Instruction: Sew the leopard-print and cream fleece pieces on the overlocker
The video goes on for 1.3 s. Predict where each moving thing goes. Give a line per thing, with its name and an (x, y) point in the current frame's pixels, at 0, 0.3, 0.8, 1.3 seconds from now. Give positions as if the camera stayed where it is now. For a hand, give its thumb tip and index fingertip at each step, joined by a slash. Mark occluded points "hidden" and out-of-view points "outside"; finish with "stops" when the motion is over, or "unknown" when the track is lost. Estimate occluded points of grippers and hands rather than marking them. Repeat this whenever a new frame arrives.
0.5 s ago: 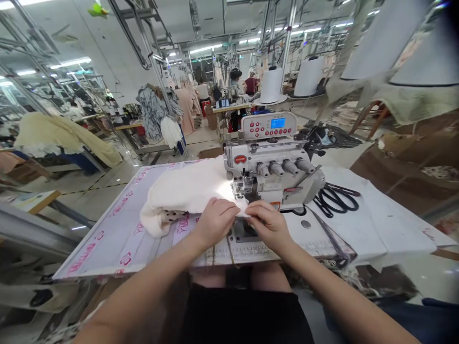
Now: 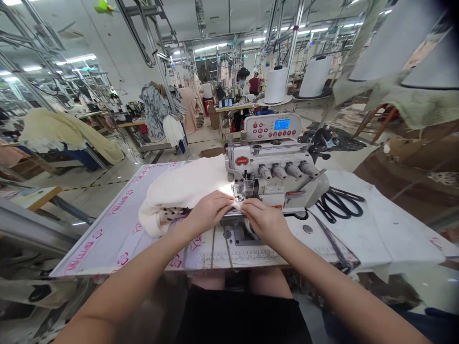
cream and leopard-print fleece hood: (188, 188) (180, 184) (171, 188) (135, 246)
left hand: (231, 206)/(236, 204) (225, 188)/(230, 189) (191, 167)/(191, 172) (104, 341)/(118, 323)
right hand: (245, 210)/(240, 210) (260, 239)/(253, 232) (259, 242)/(256, 241) (257, 242)/(255, 244)

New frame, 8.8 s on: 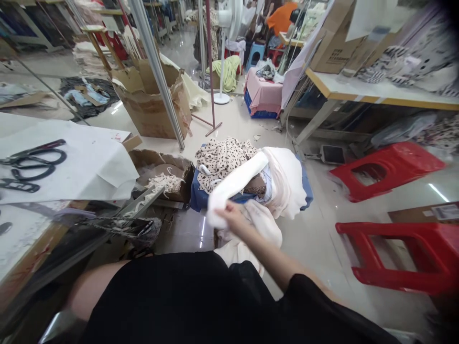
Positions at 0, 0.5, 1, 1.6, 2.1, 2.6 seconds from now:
cream fleece piece: (233, 186) (127, 302) hidden hidden hidden hidden

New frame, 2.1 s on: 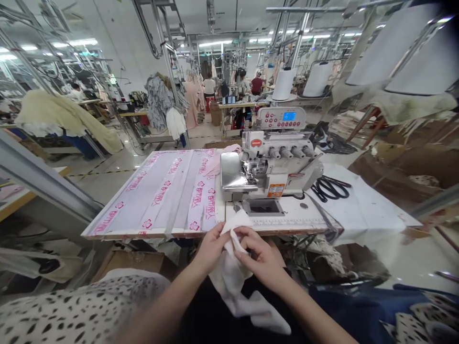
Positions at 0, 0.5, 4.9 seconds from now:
cream fleece piece: (234, 258) (231, 236) hidden
left hand: (234, 232)/(235, 228) (216, 190)/(218, 193) unknown
right hand: (238, 254)/(245, 262) (252, 242)/(259, 251) outside

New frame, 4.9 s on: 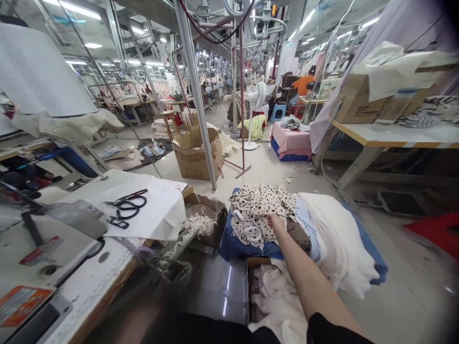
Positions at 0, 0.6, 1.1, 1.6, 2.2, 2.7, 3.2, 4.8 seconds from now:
leopard-print piece with white-trimmed ears: (267, 205) (273, 206) (281, 191) outside hidden hidden hidden hidden
right hand: (270, 210)/(271, 209) (281, 201)/(282, 199) (290, 202)/(276, 201) outside outside unknown

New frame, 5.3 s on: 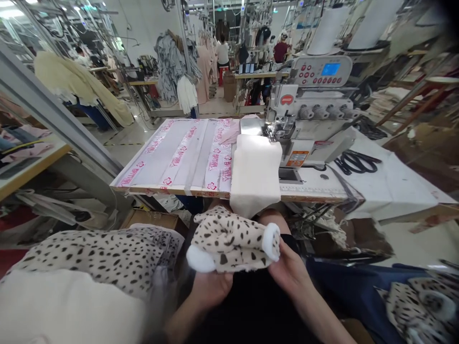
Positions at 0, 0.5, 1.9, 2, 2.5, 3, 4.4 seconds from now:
leopard-print piece with white-trimmed ears: (231, 241) (241, 263) (242, 244) (243, 243) (242, 241) (248, 245) (248, 242)
right hand: (275, 238)/(269, 232) (299, 268)/(287, 244) (282, 247)/(279, 238) (284, 247)/(280, 238) (281, 247)/(280, 236) (287, 244)/(287, 235) (287, 247)/(287, 238)

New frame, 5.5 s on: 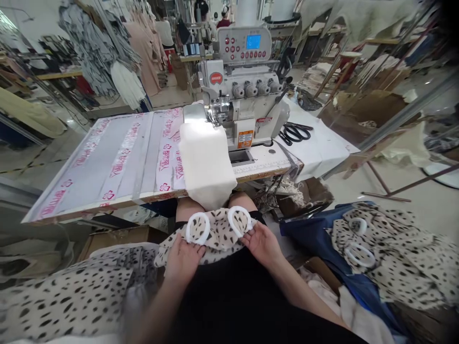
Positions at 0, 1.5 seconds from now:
left hand: (182, 233)/(192, 225) (197, 247)/(196, 246)
right hand: (255, 222)/(248, 219) (213, 263)/(196, 243)

